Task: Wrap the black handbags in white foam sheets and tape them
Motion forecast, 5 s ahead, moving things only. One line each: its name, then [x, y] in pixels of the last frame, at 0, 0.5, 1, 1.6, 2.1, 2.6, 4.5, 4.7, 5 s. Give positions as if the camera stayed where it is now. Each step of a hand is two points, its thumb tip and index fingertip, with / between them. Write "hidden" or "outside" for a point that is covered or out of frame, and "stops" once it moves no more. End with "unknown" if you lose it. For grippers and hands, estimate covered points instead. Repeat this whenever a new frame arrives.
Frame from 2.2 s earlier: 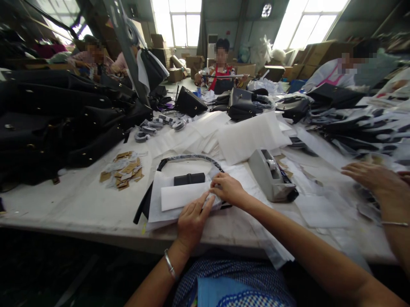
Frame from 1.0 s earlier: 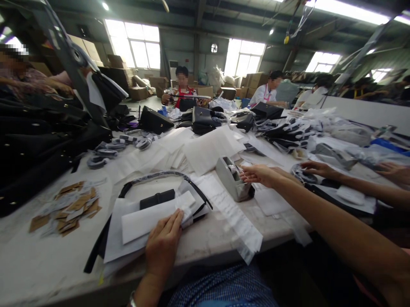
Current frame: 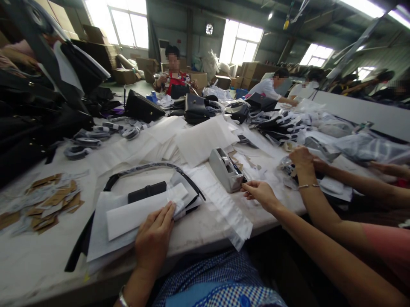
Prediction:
black handbag in white foam wrap: [140, 213] [139, 214] [142, 211] [142, 210] [140, 210] [143, 206] [160, 196] [160, 197] [154, 190]
left hand: [169, 219]/[174, 204] [168, 219]/[175, 203] [169, 219]/[175, 204] [167, 217]/[168, 203] [167, 216]/[172, 205] [168, 215]/[172, 207] [151, 225]/[155, 210] [151, 225]/[154, 210] [145, 228]/[140, 213]
right hand: [241, 184]/[244, 189] [241, 188]/[244, 194] [228, 205]/[224, 204] [176, 204]/[177, 204] [174, 204]/[173, 200] [168, 186]/[169, 179] unknown

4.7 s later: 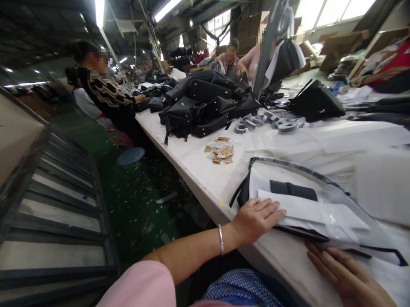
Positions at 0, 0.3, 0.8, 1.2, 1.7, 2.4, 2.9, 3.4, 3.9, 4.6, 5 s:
black handbag in white foam wrap: [301, 208] [303, 197] [300, 198] [295, 199] [305, 198] [296, 196] [298, 190] [328, 238] [311, 234] [315, 238] [327, 245]
narrow white wrapping strip: hidden hidden outside outside outside [339, 300] [295, 280] [296, 220] [297, 185] [322, 171] [324, 221]
left hand: [275, 221]/[285, 212] [273, 218]/[276, 203] [264, 218]/[278, 203] [263, 214]/[278, 203] [262, 212]/[272, 201] [262, 213]/[274, 201] [264, 208]/[273, 193] [280, 245]/[303, 248] [283, 255]/[306, 260] [285, 255]/[306, 256] [283, 254]/[303, 252]
right hand: [332, 256]/[320, 247] [301, 232]/[297, 223] [287, 225]/[286, 214] [367, 290]/[363, 261] unknown

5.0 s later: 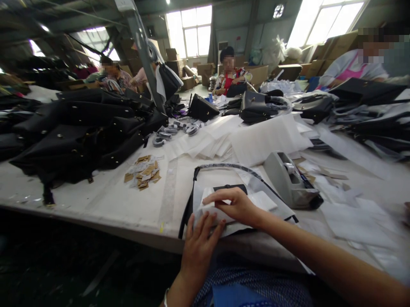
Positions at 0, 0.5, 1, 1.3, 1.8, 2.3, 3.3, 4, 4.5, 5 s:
narrow white wrapping strip: [208, 200] [210, 220] [211, 212] [208, 211] [213, 224] [213, 227] [216, 224] [216, 236] [218, 244] [211, 213]
left hand: [216, 234]/[224, 221] [209, 231]/[209, 219] [205, 233]/[216, 221] [207, 232]/[216, 220] [212, 226]/[215, 211] [211, 226]/[216, 211] [218, 232]/[219, 215] [212, 228]/[219, 215] [211, 226]/[218, 216] [211, 226]/[216, 221]
right hand: [211, 206]/[205, 204] [223, 244]/[213, 243] [210, 206]/[209, 192] [209, 210]/[205, 202] [226, 261]/[214, 255] [218, 262]/[215, 266] [224, 227]/[218, 224] [232, 260]/[216, 260] [234, 279]/[218, 275] [220, 218]/[211, 221]

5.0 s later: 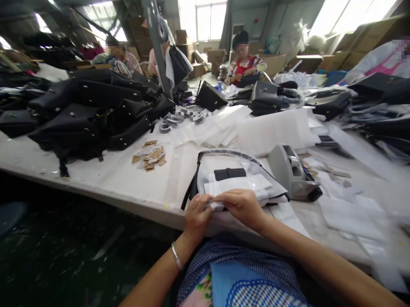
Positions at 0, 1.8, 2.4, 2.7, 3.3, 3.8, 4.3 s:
left hand: [212, 206]/[217, 203] [209, 203]/[216, 192] [210, 204]/[217, 192] [210, 204]/[216, 193] [207, 205]/[212, 192] [207, 203]/[211, 191] [208, 204]/[216, 194]

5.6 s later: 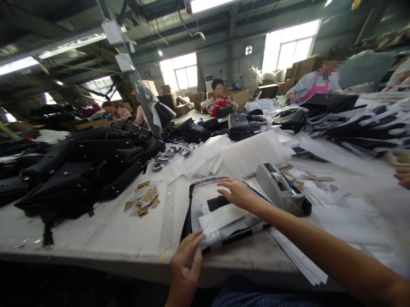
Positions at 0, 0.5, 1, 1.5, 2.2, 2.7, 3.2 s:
black handbag in white foam wrap: [224, 218] [221, 207] [213, 195] [217, 180] [219, 179] [218, 182] [217, 189]
left hand: [197, 244]/[202, 231] [182, 205]/[181, 198] [169, 185]/[176, 177] [188, 164]/[191, 160] [180, 175]/[185, 174] [182, 195]/[186, 198] [197, 174]/[201, 185]
right hand: [219, 191]/[218, 186] [245, 179]/[247, 165] [232, 175]/[228, 170] [186, 190]/[183, 179] [188, 186]/[189, 175] [189, 202]/[188, 181] [225, 143]/[219, 144]

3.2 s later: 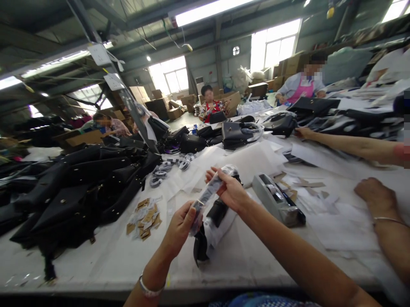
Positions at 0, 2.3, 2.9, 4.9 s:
black handbag in white foam wrap: [217, 217] [203, 202] [211, 226] [219, 206]
left hand: [197, 207]/[201, 214] [179, 207]/[194, 224] [197, 204]/[198, 199] [205, 197]/[202, 199]
right hand: [220, 167]/[215, 168] [234, 153]/[232, 159] [208, 206]/[201, 198] [309, 178]/[307, 180]

